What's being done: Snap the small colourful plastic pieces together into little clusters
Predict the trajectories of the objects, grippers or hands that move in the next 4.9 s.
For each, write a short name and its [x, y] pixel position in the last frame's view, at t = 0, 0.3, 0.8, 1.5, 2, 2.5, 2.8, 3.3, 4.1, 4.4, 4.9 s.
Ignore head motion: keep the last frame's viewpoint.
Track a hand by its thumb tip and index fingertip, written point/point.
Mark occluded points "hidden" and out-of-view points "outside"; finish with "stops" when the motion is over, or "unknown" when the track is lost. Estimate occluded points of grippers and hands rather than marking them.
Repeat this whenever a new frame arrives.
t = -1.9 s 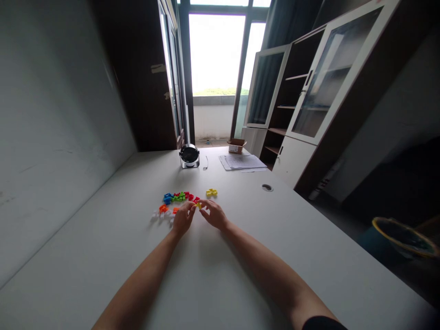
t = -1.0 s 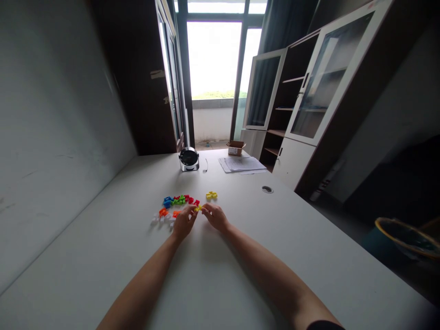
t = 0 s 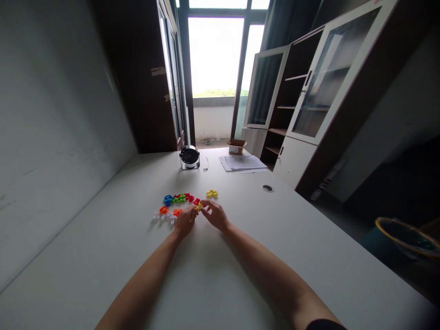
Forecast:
yellow plastic piece: [199, 206] [199, 207] [200, 207] [200, 210] [197, 207] [195, 207] [194, 207] [196, 207] [206, 194] [211, 193] [211, 194]
left hand: [197, 209]/[200, 213] [197, 209]/[199, 215] [197, 210]/[198, 219] [196, 210]/[200, 210] [195, 208]/[197, 207] [192, 205]/[194, 205] [192, 205]/[194, 206] [192, 206]/[194, 207] [191, 205]/[194, 206] [193, 206]/[195, 207] [194, 209]/[197, 209]
right hand: [201, 209]/[200, 204] [202, 209]/[200, 204] [203, 209]/[201, 206] [202, 208]/[201, 209] [204, 209]/[201, 207] [200, 216]/[194, 213] [200, 217]/[193, 213] [201, 215]/[194, 210] [208, 205]/[204, 197] [208, 205]/[209, 194] [209, 205]/[210, 195]

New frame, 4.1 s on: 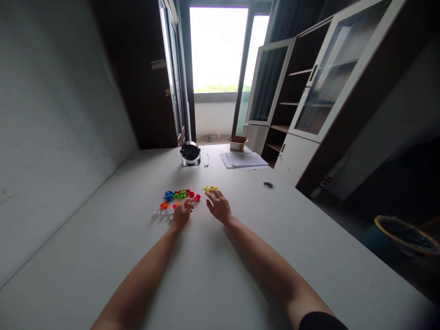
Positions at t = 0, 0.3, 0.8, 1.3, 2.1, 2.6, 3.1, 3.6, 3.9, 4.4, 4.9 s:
red plastic piece: [197, 197] [197, 197] [197, 197] [197, 197] [197, 197] [197, 197] [197, 197] [197, 197] [197, 197] [197, 199] [196, 209]
orange plastic piece: [175, 206] [175, 206] [175, 206] [175, 206] hidden hidden [189, 205] [193, 208] [194, 210] hidden hidden
left hand: [191, 201]/[194, 202] [193, 202]/[196, 203] [195, 205]/[197, 205] [195, 206]/[198, 205] [189, 205]/[193, 204] [186, 207]/[193, 202] [189, 206]/[190, 201] [193, 207]/[194, 202] [192, 207]/[196, 204] [200, 211]/[203, 203] [195, 210]/[199, 210]
right hand: [208, 201]/[205, 193] [209, 201]/[209, 191] [209, 201]/[211, 192] [209, 202]/[210, 192] [209, 202]/[210, 198] [205, 208]/[204, 207] [205, 208]/[204, 208] [205, 208]/[202, 206] [204, 209]/[200, 203] [208, 203]/[205, 202] [207, 204]/[204, 203]

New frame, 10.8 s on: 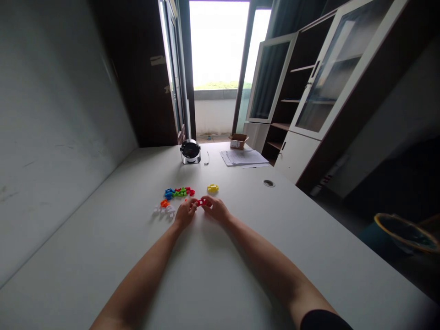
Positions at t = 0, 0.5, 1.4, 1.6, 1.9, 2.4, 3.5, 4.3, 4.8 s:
red plastic piece: [200, 203] [200, 201] [201, 202] [200, 201] [211, 192] [230, 191] [231, 186] stops
left hand: [197, 203]/[199, 203] [197, 204]/[199, 201] [198, 204]/[200, 200] [197, 204]/[199, 200] [192, 202]/[196, 199] [189, 203]/[190, 198] [191, 206]/[191, 202] [190, 203]/[189, 196] [190, 202]/[191, 198]
right hand: [204, 206]/[201, 201] [203, 206]/[204, 204] [203, 204]/[202, 201] [204, 204]/[203, 202] [213, 196]/[211, 194] [232, 192]/[230, 192] [228, 192]/[229, 188] [226, 193]/[225, 189] [226, 193]/[224, 191]

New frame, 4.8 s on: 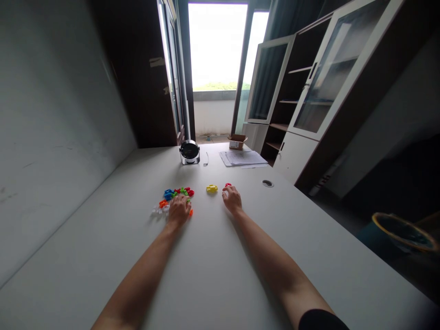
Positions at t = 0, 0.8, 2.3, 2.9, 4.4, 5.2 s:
green plastic piece: [184, 193] [194, 202] [202, 203] stops
left hand: [189, 202]/[190, 198] [194, 205]/[194, 199] [198, 206]/[200, 206] [198, 205]/[199, 208] [196, 204]/[199, 203] [197, 208]/[199, 204]
right hand: [225, 193]/[223, 191] [209, 202]/[206, 202] [203, 205]/[206, 208] [203, 206]/[202, 205] stops

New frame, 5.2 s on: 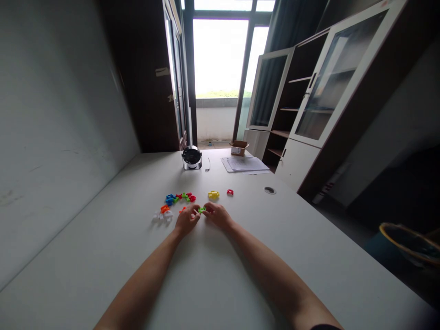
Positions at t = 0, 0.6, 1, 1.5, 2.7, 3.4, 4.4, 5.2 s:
green plastic piece: [201, 210] [201, 211] [201, 211] [202, 209] [202, 207] [203, 209] [246, 194] [243, 192]
right hand: [204, 212]/[204, 210] [206, 213]/[204, 209] [205, 214]/[204, 210] [206, 211]/[206, 209] [205, 211]/[204, 207] [205, 211]/[204, 209] [248, 196]/[250, 195] [243, 197]/[244, 191]

